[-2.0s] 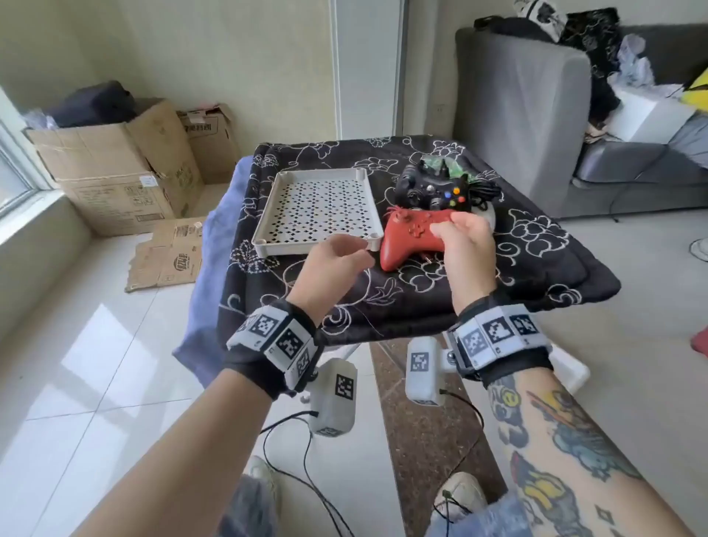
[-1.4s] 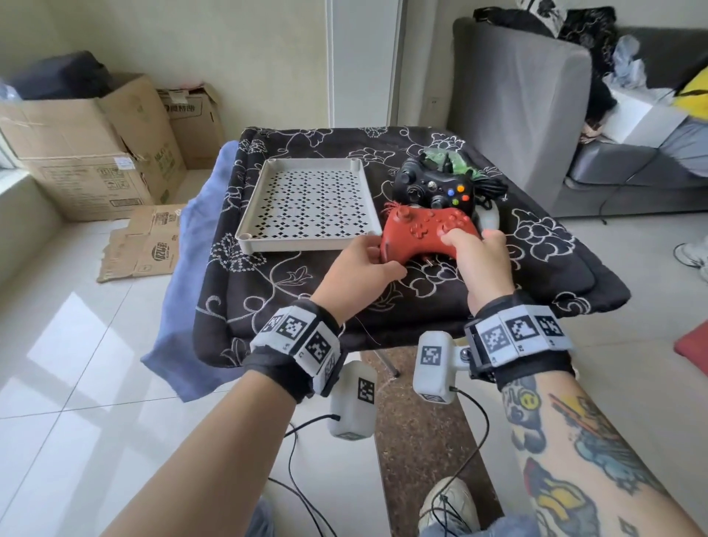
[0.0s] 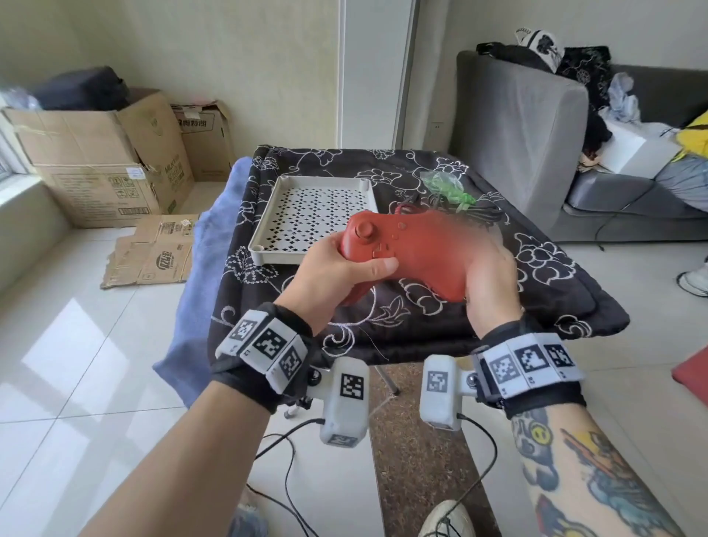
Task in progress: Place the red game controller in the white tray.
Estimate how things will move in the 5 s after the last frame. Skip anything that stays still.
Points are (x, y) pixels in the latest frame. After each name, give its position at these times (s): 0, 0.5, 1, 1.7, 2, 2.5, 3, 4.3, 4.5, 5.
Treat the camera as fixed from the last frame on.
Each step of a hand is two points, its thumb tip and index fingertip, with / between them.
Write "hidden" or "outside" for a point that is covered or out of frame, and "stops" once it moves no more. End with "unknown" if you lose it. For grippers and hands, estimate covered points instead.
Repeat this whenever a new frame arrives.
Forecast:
red game controller: (412, 250) (429, 246) (414, 249) (416, 283) (426, 287) (404, 278) (345, 272) (318, 152) (326, 164) (326, 180)
left hand: (402, 264)/(384, 250) (405, 267)/(396, 250) (394, 268)/(386, 251) (410, 302)/(399, 286) (419, 307)/(410, 283) (390, 294)/(368, 246) (326, 294)/(335, 269) (321, 136)/(313, 148) (329, 155)/(319, 165) (325, 173)/(308, 173)

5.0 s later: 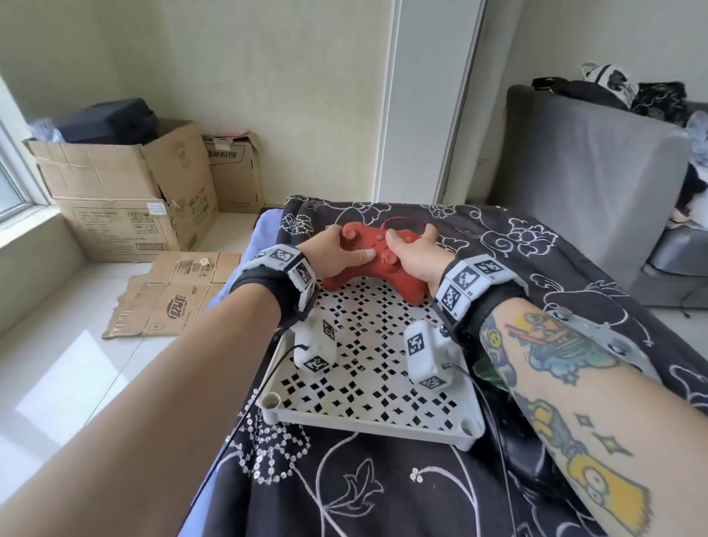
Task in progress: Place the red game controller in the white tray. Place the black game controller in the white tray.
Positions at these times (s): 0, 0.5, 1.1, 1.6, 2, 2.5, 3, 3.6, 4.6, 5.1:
black game controller: (524, 441) (524, 441) (524, 441) (524, 441) (565, 421) (570, 421) (583, 387) (471, 337) (371, 285) (372, 284)
left hand: (380, 254)/(353, 246) (372, 254)/(337, 241) (502, 415)/(470, 359) (560, 535)/(539, 406) (567, 534)/(539, 400) (585, 524)/(563, 396) (685, 499)/(576, 366) (507, 337)/(467, 306) (382, 258)/(360, 279) (340, 293)/(332, 289)
right hand: (383, 224)/(433, 225) (418, 218)/(415, 250) (546, 353)/(555, 317) (658, 434)/(638, 381) (624, 454)/(641, 349) (640, 441)/(669, 393) (667, 395)/(665, 345) (517, 393)/(532, 313) (362, 307)/(392, 283) (377, 325)/(397, 317)

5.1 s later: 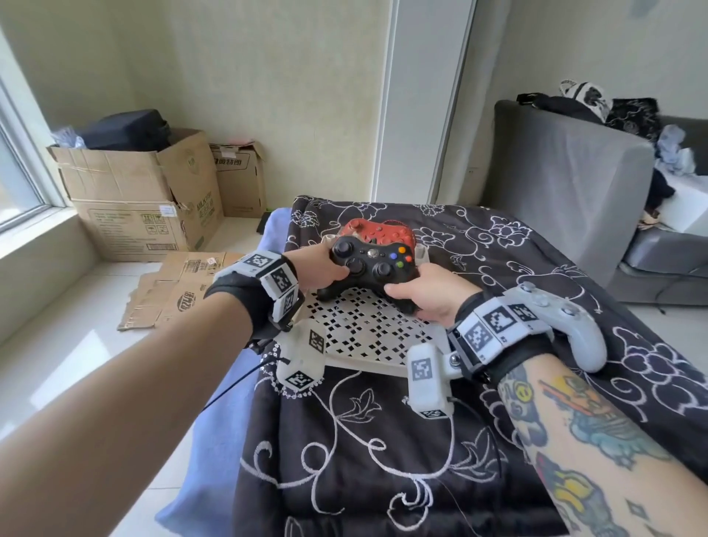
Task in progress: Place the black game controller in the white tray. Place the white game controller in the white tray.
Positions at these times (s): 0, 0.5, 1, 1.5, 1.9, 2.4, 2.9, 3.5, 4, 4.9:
white game controller: (556, 318) (556, 318) (556, 318) (556, 318) (569, 316) (574, 318) (486, 289) (388, 286) stops
left hand: (346, 266)/(339, 263) (335, 299)/(330, 267) (350, 274)/(338, 251) (528, 302)/(501, 297) (553, 336)/(517, 306) (559, 315)/(503, 294) (438, 311)/(439, 308) (344, 326)/(338, 297) (355, 311)/(343, 290) (360, 307)/(343, 288)
right hand: (376, 289)/(391, 290) (393, 306)/(398, 303) (471, 304)/(479, 295) (561, 330)/(602, 326) (562, 343)/(582, 344) (587, 346)/(591, 348) (504, 321)/(508, 319) (417, 326)/(432, 290) (410, 324)/(420, 291) (407, 321)/(415, 302)

